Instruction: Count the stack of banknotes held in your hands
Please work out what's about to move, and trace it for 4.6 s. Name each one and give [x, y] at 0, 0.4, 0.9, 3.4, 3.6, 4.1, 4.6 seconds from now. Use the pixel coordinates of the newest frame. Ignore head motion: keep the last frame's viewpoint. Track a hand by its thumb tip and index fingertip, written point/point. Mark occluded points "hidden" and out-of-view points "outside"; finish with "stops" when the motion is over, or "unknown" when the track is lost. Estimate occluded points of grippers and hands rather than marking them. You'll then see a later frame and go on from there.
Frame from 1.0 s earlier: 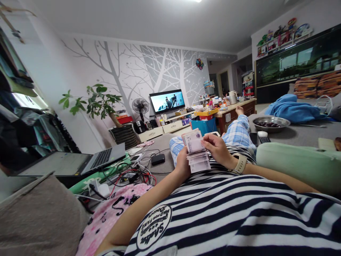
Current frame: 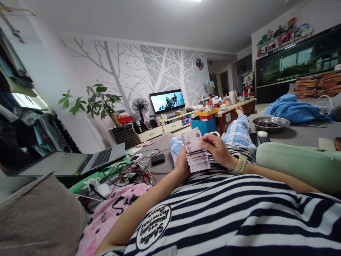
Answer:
right hand: [201, 143]/[201, 145] [202, 143]/[201, 145] [202, 139]/[208, 144] [202, 141]/[202, 147] [200, 142]/[206, 144] [203, 138]/[206, 143] [202, 141]/[202, 144]

